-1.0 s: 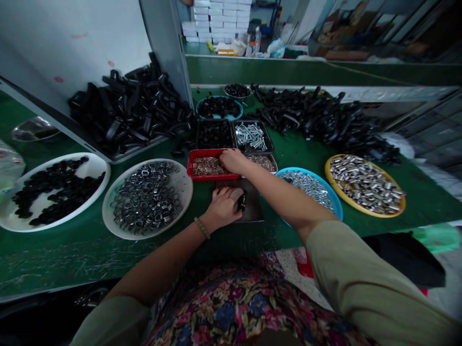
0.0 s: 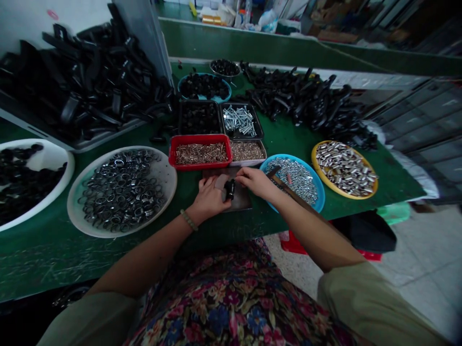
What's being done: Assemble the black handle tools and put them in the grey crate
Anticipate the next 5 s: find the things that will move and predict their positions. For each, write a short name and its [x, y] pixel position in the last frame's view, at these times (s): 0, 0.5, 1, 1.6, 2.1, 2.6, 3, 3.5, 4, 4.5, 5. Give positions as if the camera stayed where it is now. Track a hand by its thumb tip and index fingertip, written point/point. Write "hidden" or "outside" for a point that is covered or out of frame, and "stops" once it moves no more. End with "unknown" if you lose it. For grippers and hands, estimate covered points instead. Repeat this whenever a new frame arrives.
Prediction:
wooden-handled hammer: [290, 191] [289, 200] [262, 185] [304, 201] stops
black handle with adjustment slot: [230, 190] [230, 191] [229, 191] [224, 171] [231, 172] [220, 175] [217, 177] [232, 179] [220, 176] [227, 198] [222, 211]
curved black handle: hidden hidden hidden hidden hidden hidden hidden hidden hidden [276, 173] [279, 222]
silver metal sleeve: hidden hidden hidden hidden [355, 164] [243, 172] [224, 174] [228, 162] [218, 167] [222, 168] [231, 182]
left hand: [229, 198]/[228, 179] [230, 198]/[228, 178] [230, 197]/[228, 178] [226, 169]/[232, 172] [242, 176]/[231, 159] [230, 174]/[221, 163] [228, 180]/[219, 156] [237, 167]/[237, 166] [222, 168]/[221, 164] [228, 171]/[231, 169] [238, 191]/[239, 185]
right hand: [237, 179]/[236, 181] [257, 184]/[259, 174] [259, 191]/[252, 180] [315, 181]/[315, 177] [354, 160]/[355, 161] [251, 174]/[250, 169] [230, 171]/[231, 168] [253, 133]/[250, 131] [279, 115]/[282, 117] [279, 135]/[271, 149] [244, 172]/[247, 190]

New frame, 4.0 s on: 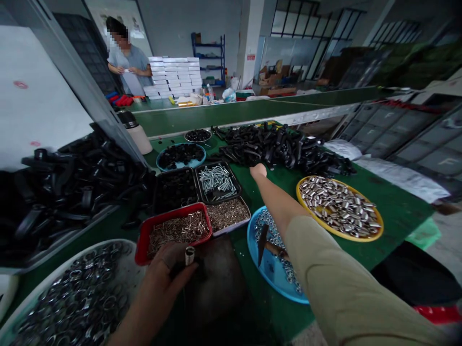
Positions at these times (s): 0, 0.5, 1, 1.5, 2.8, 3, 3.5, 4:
wooden-handled hammer: [276, 251] [276, 251] [276, 251] [276, 251] [276, 251] [276, 251] [276, 251] [248, 269]
black handle with adjustment slot: [192, 272] [196, 322] outside outside [193, 309] [193, 309] [205, 297] [208, 291]
curved black handle: hidden [246, 273] outside outside [214, 267] [214, 268] [213, 269] [210, 263]
silver metal sleeve: [190, 255] [193, 260] [204, 282] hidden [218, 279] [218, 279] [217, 278] [218, 273]
left hand: [191, 262]/[191, 253] [193, 274]/[199, 266] [206, 313]/[211, 292] [206, 308]/[210, 288] [186, 239]/[188, 236] [194, 277]/[196, 273] [201, 280]/[204, 274] [204, 306]/[205, 281]
right hand: [251, 166]/[254, 166] [238, 217]/[239, 227] [204, 289]/[219, 307] [201, 288]/[201, 303] [225, 262]/[227, 263] [224, 263]/[225, 263] [236, 271]/[236, 256] [251, 276]/[245, 262]

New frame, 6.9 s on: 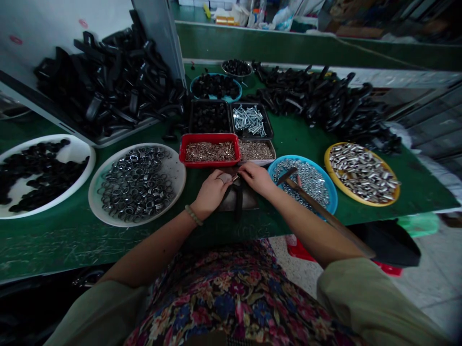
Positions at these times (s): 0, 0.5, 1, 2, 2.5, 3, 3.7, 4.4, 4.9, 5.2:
wooden-handled hammer: [311, 201] [311, 201] [311, 201] [303, 193] [258, 178] [252, 191] [286, 193] [281, 196] [275, 197] [268, 196]
left hand: [231, 181]/[230, 183] [232, 188]/[231, 186] [233, 195]/[233, 189] [231, 196]/[233, 188] [230, 195]/[233, 188] [241, 149]/[239, 149] [254, 144]/[254, 145] [237, 187]/[236, 184] [234, 190]/[238, 185] [227, 205]/[229, 186]
right hand: [239, 172]/[238, 174] [243, 173]/[242, 175] [241, 173]/[239, 175] [304, 203]/[303, 190] [263, 190]/[258, 172] [260, 204]/[256, 186] [283, 198]/[282, 182] [278, 201]/[276, 187] [274, 203]/[272, 188] [264, 206]/[262, 185]

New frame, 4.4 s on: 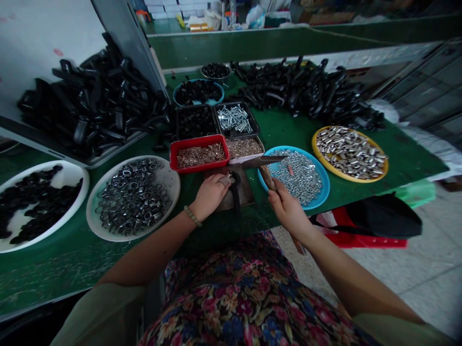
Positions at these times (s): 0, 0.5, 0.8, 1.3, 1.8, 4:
wooden-handled hammer: [272, 187] [267, 189] [259, 189] [271, 187] [294, 192] [294, 192]
black handle with adjustment slot: [224, 187] [224, 188] [220, 197] [63, 269] stops
curved black handle: [236, 195] [237, 196] [236, 198] [90, 253] stops
left hand: [230, 185]/[229, 183] [228, 188]/[231, 184] [223, 204]/[222, 185] [183, 199]/[189, 189] [83, 172]/[78, 177] unknown
right hand: [269, 192]/[266, 179] [266, 195]/[263, 181] [256, 199]/[252, 179] [264, 200]/[261, 184] unknown

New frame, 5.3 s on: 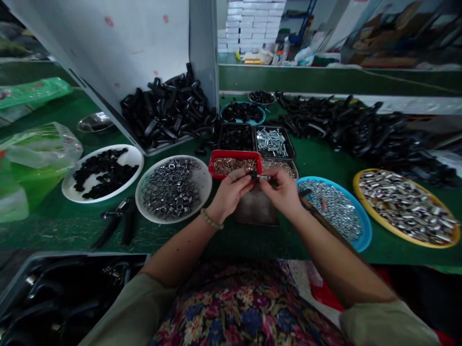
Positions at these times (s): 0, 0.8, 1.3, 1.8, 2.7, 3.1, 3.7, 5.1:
small black knob: [254, 177] [243, 198] [241, 197] [230, 199] [271, 213] [357, 233] [321, 236] [290, 218]
silver bolt: [263, 177] [246, 193] [243, 193] [233, 191] [267, 203] [352, 226] [315, 222] [280, 211]
left hand: [250, 177]/[248, 172] [245, 189]/[249, 185] [245, 204]/[243, 188] [234, 205]/[234, 197] [270, 208]/[265, 192] [326, 231]/[332, 223] [312, 218]/[312, 213] [279, 202]/[280, 206]
right hand: [259, 179]/[260, 177] [248, 201]/[244, 199] [243, 202]/[240, 199] [237, 199]/[238, 195] [276, 222]/[267, 207] [362, 231]/[358, 222] [326, 240]/[318, 231] [295, 219]/[284, 209]

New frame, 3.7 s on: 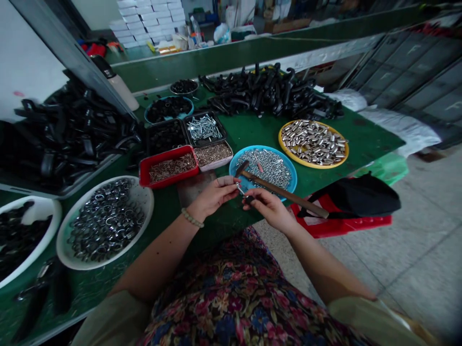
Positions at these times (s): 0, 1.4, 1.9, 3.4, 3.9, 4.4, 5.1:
small black knob: [247, 200] [207, 200] [209, 192] [201, 218] [197, 209] hidden hidden
silver bolt: [241, 190] [195, 199] [199, 188] [194, 215] hidden hidden hidden
black handle with adjustment slot: hidden hidden hidden [184, 207] [181, 205] [182, 200] [196, 194]
left hand: [238, 188]/[239, 183] [188, 191]/[189, 194] [153, 170]/[164, 159] [194, 214]/[194, 197] [192, 207]/[187, 195] [192, 206]/[188, 176] [197, 202]/[195, 183]
right hand: [251, 202]/[245, 197] [207, 200]/[205, 193] [208, 193]/[209, 189] [201, 217]/[198, 212] [194, 211]/[197, 199] [184, 177]/[187, 177] [182, 163]/[181, 164]

